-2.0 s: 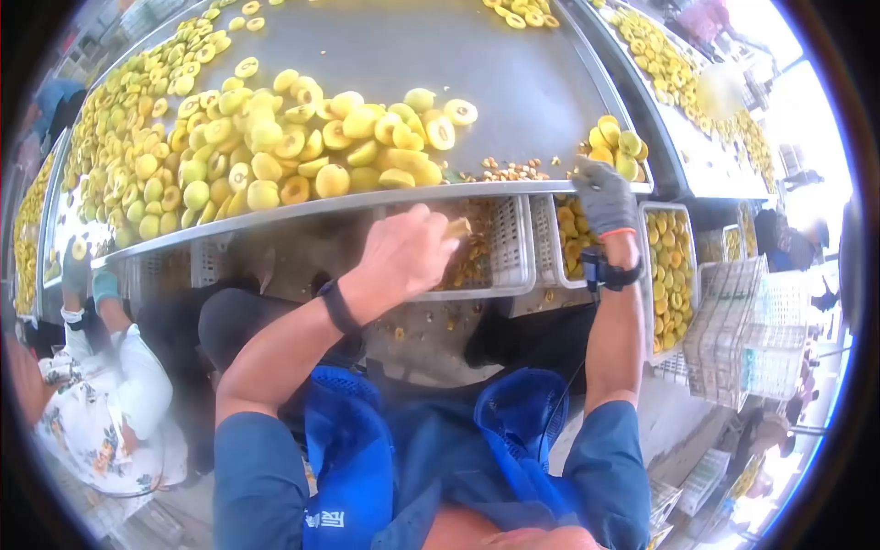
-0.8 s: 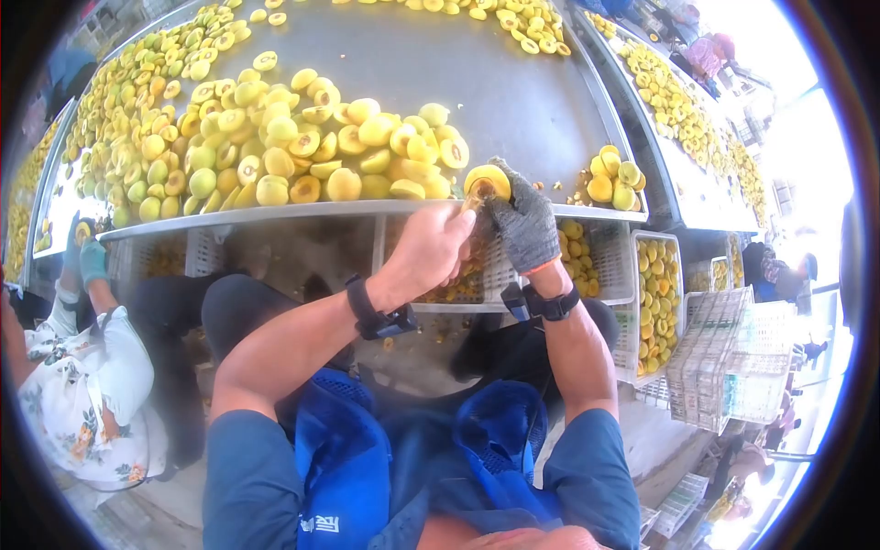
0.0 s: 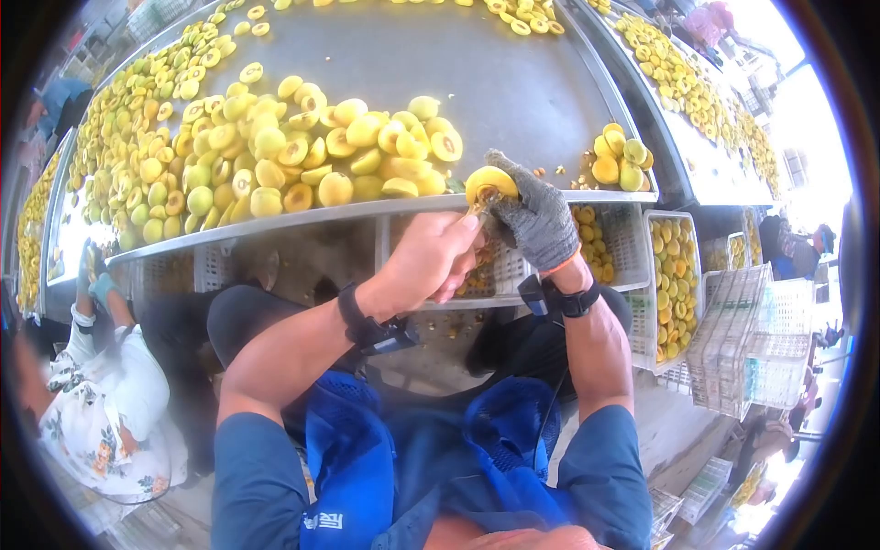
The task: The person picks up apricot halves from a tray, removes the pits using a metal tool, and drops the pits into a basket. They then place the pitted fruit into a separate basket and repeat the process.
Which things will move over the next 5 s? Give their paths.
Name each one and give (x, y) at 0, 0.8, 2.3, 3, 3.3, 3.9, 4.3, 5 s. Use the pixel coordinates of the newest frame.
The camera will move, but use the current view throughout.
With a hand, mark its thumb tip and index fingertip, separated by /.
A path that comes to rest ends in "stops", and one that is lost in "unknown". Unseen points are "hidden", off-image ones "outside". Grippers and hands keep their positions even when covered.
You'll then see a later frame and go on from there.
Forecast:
wooden-handled metal pitting tool: (476, 212) (478, 240) (456, 244) (435, 205) (452, 207) (470, 215) (483, 227) (479, 238)
yellow apricot half: (491, 186) (511, 196) hidden hidden hidden hidden hidden hidden
yellow apricot half: (445, 146) (445, 146) (445, 146) (474, 154) (474, 181) (489, 193) (492, 204) (502, 198)
left hand: (474, 218)/(478, 247) (480, 222)/(484, 260) (465, 257)/(444, 259) (438, 211)/(432, 236) (458, 213)/(454, 237) (476, 220)/(463, 252) (480, 230)/(477, 264) (476, 219)/(485, 260)
right hand: (489, 198)/(492, 158) (504, 208)/(504, 160) (492, 156)/(494, 138) (471, 162)/(473, 144) (473, 195)/(475, 169) (488, 205)/(486, 178) (493, 216)/(489, 186) (504, 213)/(503, 166)

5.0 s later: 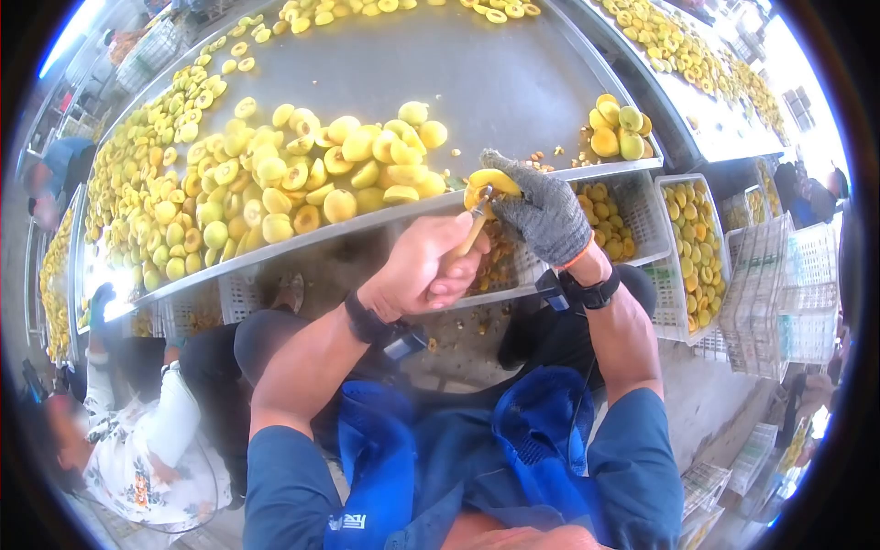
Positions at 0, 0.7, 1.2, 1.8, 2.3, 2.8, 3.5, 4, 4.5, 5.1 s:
wooden-handled metal pitting tool: (472, 230) (484, 234) (488, 240) (482, 244) (484, 253) (486, 260) (471, 239) (482, 255) (442, 248) (421, 247)
yellow apricot half: (490, 187) (495, 192) (492, 195) (495, 200) (499, 209) (496, 217) (536, 187) hidden hidden hidden
yellow apricot half: hidden hidden hidden hidden hidden hidden hidden hidden (400, 170) (425, 165)
left hand: (465, 212)/(481, 251) (483, 217)/(492, 256) (486, 223)/(494, 260) (480, 223)/(492, 265) (483, 234)/(495, 276) (474, 245)/(487, 290) (478, 252)/(451, 251) (485, 271)/(458, 267) (443, 268)/(419, 264) (422, 268)/(399, 266)
right hand: (495, 202)/(486, 156) (501, 204)/(490, 167) (496, 211)/(483, 173) (494, 218)/(483, 177) (501, 223)/(485, 175) (505, 237)/(486, 190) (547, 179)/(539, 169) (612, 180)/(616, 163) (403, 180)/(405, 157) (435, 162)/(429, 146)

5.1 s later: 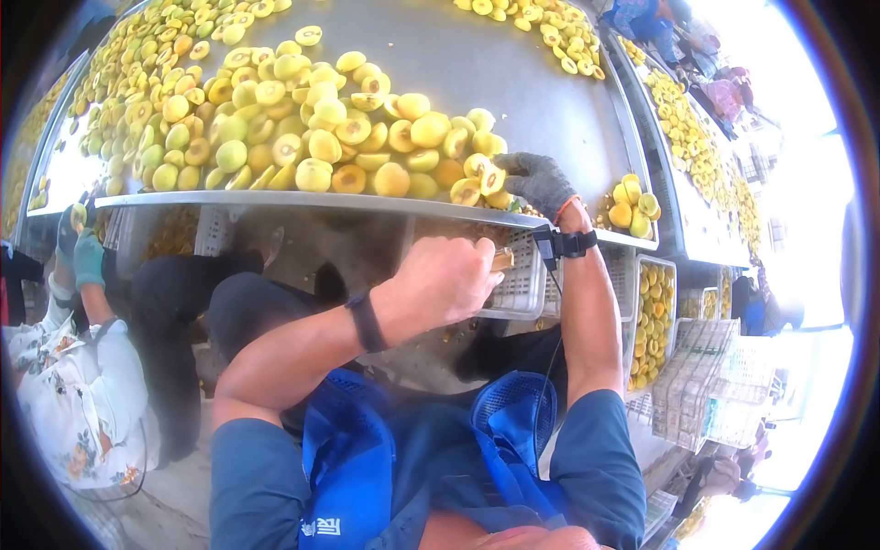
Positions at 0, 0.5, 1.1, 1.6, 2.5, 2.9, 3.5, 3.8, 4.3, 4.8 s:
wooden-handled metal pitting tool: (500, 260) (498, 254) (533, 232) (577, 263) (557, 239) (565, 252) (552, 241) (556, 242) (559, 259) (561, 247)
yellow apricot half: (492, 179) (505, 190) (556, 197) (606, 233) (593, 217) (596, 222) (570, 220) stops
left hand: (495, 279)/(470, 269) (495, 271)/(471, 259) (542, 243)/(527, 270) (583, 281)/(565, 274) (571, 251)/(555, 243) (575, 264)/(555, 275) (559, 244)/(548, 276) (559, 245)/(554, 278) stops
right hand: (506, 181)/(501, 162) (505, 193)/(511, 169) (550, 216)/(567, 178) (594, 249)/(613, 207) (587, 233)/(608, 197) (589, 234)/(603, 197) (566, 236)/(587, 203) (564, 239)/(587, 204) (574, 232)/(588, 200) (570, 232)/(583, 201)

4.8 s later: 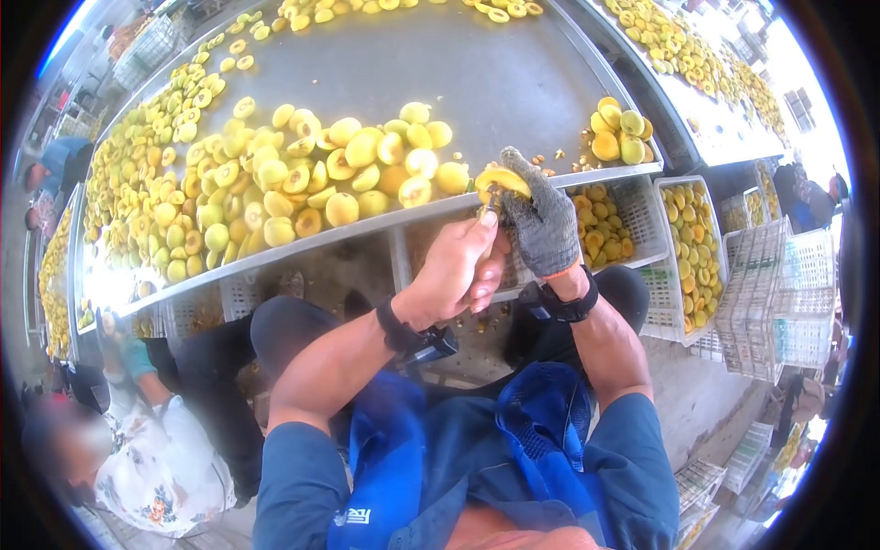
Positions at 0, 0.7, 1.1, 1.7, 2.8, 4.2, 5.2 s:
wooden-handled metal pitting tool: (488, 220) (489, 224) (488, 225) (489, 229) (491, 226) (486, 238) (489, 212)
left hand: (490, 216)/(500, 251) (485, 205)/(488, 242) (485, 204)/(495, 242) (488, 208)/(494, 249) (500, 228)/(495, 255) (497, 226)/(495, 261) (502, 216)/(494, 227)
right hand: (503, 197)/(508, 157) (498, 195)/(505, 153) (500, 199)/(504, 158) (504, 200)/(505, 159) (504, 207)/(494, 181) (509, 211)/(503, 174) (502, 201)/(503, 169)

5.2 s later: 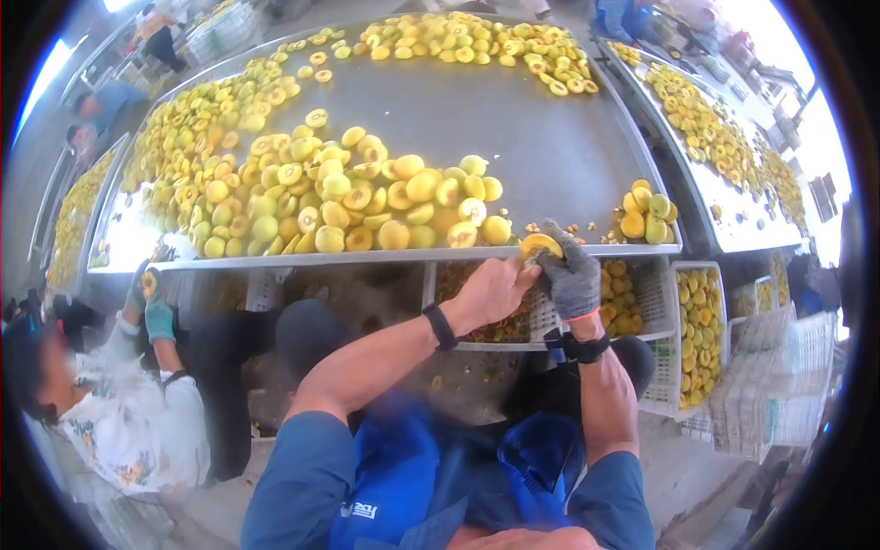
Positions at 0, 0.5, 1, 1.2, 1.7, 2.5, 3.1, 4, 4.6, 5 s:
wooden-handled metal pitting tool: (528, 263) (531, 268) (526, 266) (527, 265) (530, 265) (498, 255) (422, 194) (495, 243) (515, 259) (517, 261)
yellow apricot half: (540, 246) (539, 249) (536, 248) (535, 245) (534, 246) (574, 239) hidden hidden hidden hidden
yellow apricot half: (496, 230) (496, 230) (496, 230) (496, 230) (496, 230) (496, 230) (496, 230) (536, 225) (538, 241) (531, 242)
left hand: (539, 267)/(529, 276) (538, 267)/(529, 294) (534, 268)/(527, 297) (533, 264)/(529, 275) (538, 266)/(526, 289) (502, 255)/(492, 277) (412, 176)/(437, 199) (497, 254)/(490, 267) (516, 271)/(500, 270) (520, 273)/(507, 279)
right hand: (541, 255)/(546, 228) (546, 255)/(546, 226) (544, 252)/(543, 228) (543, 246)/(544, 227) (547, 246)/(545, 226) (584, 234)/(582, 224) (565, 252)/(564, 235) (521, 252)/(527, 212) (525, 256)/(535, 225) (530, 249)/(533, 225)

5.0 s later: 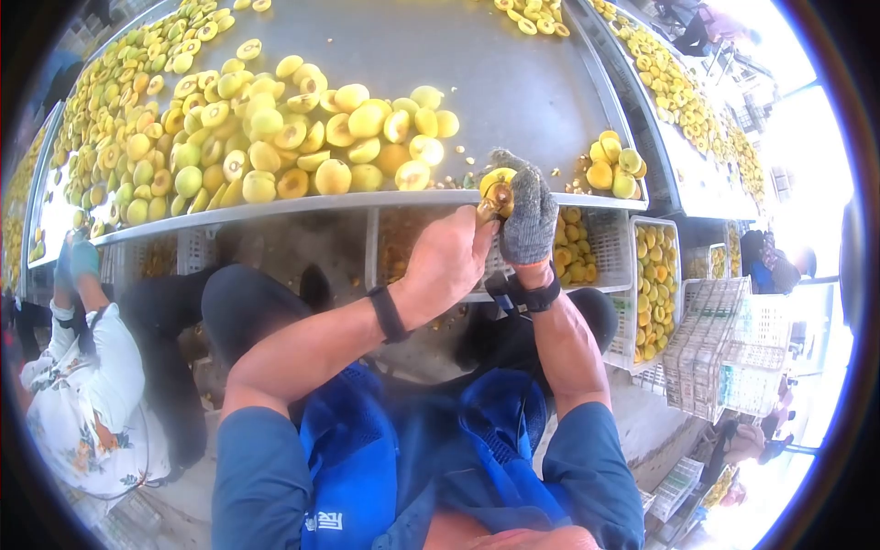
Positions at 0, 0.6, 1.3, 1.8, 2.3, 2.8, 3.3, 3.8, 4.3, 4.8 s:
wooden-handled metal pitting tool: (485, 212) (495, 210) (494, 225) (484, 232) (497, 230) (496, 222) (499, 233) (501, 240) (504, 233) (489, 219)
yellow apricot half: (499, 188) (505, 189) (499, 212) (509, 212) (510, 209) (514, 198) (507, 201) (511, 210) (514, 213) (510, 202)
left hand: (489, 227)/(473, 233) (505, 223)/(484, 247) (501, 237)/(490, 260) (496, 239)/(482, 262) (507, 238)/(494, 262) (508, 228)/(498, 253) (505, 225)/(500, 261) (510, 232)/(501, 266) (509, 233)/(499, 268) (497, 228)/(472, 240)
right hand: (499, 197)/(505, 170) (518, 187)/(512, 162) (499, 210)/(494, 179) (511, 222)/(509, 175) (506, 219)/(509, 178) (508, 214)/(517, 167) (505, 218)/(514, 170) (510, 222)/(508, 181) (514, 226)/(513, 179) (507, 217)/(511, 174)

